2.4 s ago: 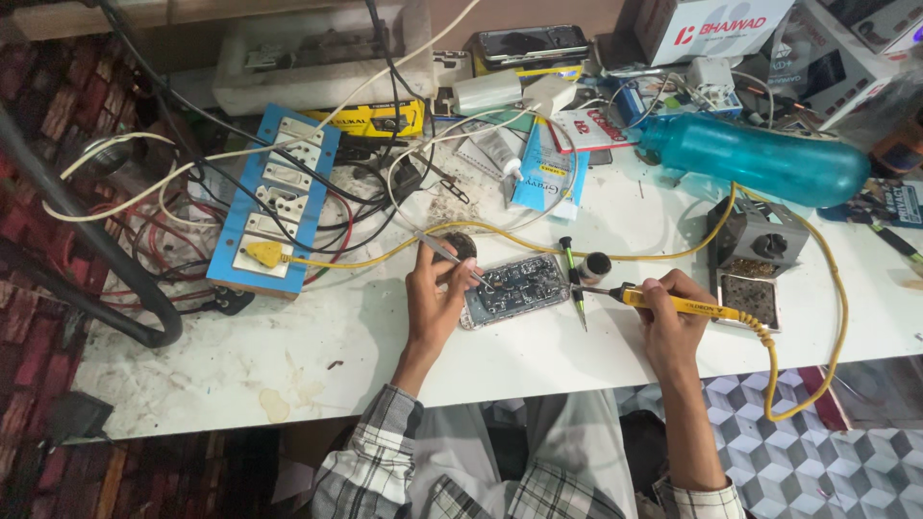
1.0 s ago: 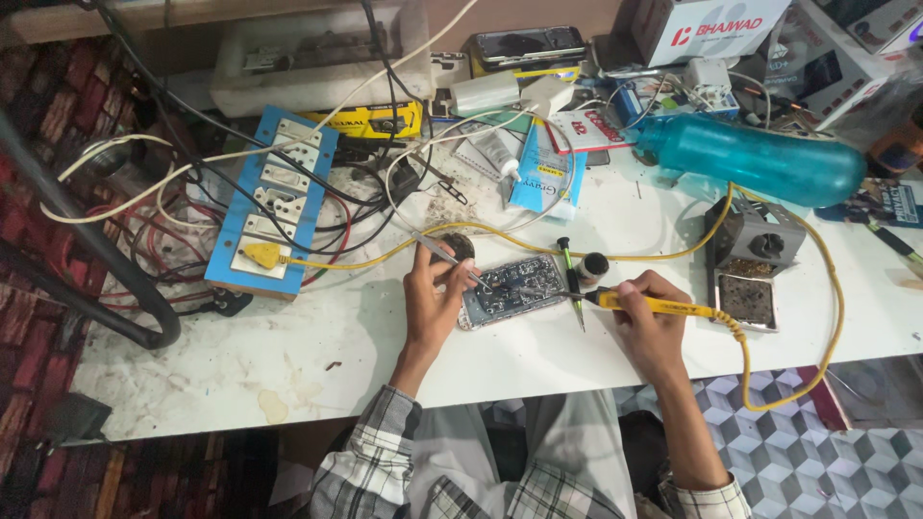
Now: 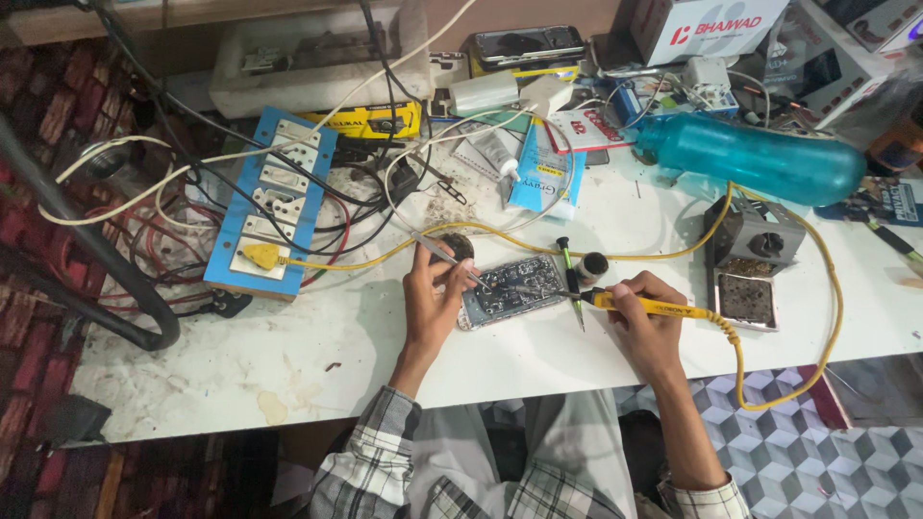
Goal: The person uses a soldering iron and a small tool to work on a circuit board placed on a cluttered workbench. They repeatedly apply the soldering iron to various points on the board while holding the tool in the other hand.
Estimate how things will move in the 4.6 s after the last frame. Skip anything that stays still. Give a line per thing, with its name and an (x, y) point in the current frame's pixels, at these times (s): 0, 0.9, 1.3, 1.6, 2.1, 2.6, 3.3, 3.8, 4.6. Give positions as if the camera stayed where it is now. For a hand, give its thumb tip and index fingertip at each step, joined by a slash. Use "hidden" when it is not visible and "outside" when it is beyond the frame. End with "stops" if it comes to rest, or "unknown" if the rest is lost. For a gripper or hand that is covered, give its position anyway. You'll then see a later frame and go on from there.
yellow soldering iron: (629, 301) (625, 301) (623, 302) (623, 302) (625, 304) (623, 304) (621, 305) (619, 304) (674, 305)
right hand: (617, 288)/(615, 300) (617, 287)/(614, 302) (612, 288)/(611, 302) (612, 286)/(611, 301) (615, 288)/(614, 304) (615, 289)/(612, 302) (610, 289)/(609, 304) (609, 289)/(609, 306) (662, 284)/(663, 308)

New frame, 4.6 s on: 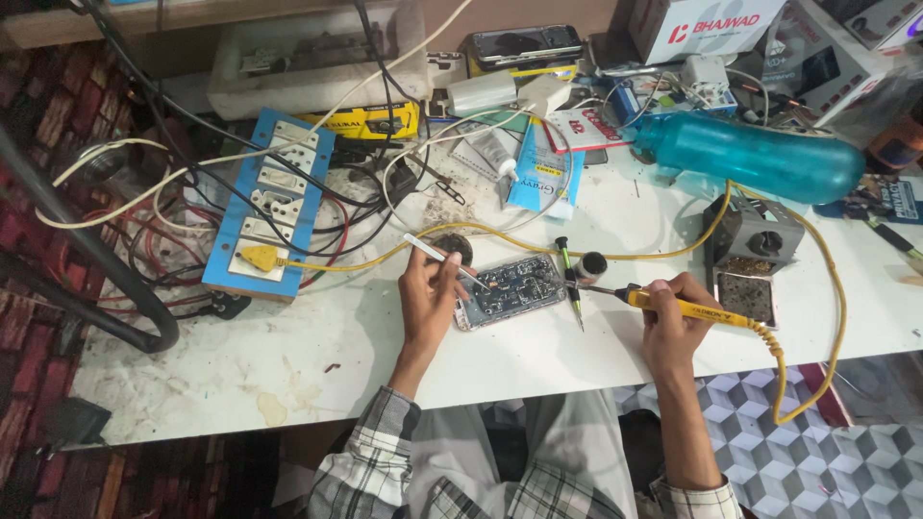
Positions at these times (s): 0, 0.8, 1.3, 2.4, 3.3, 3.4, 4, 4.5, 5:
yellow soldering iron: (672, 304) (670, 306) (669, 301) (668, 294) (635, 287) (634, 288) (644, 284) (670, 294) (666, 296)
right hand: (660, 283)/(661, 307) (654, 286)/(659, 309) (661, 278)/(663, 303) (663, 275)/(663, 299) (622, 292)/(631, 276) (621, 293)/(628, 276) (633, 284)/(637, 272) (670, 278)/(665, 292) (657, 276)/(652, 290)

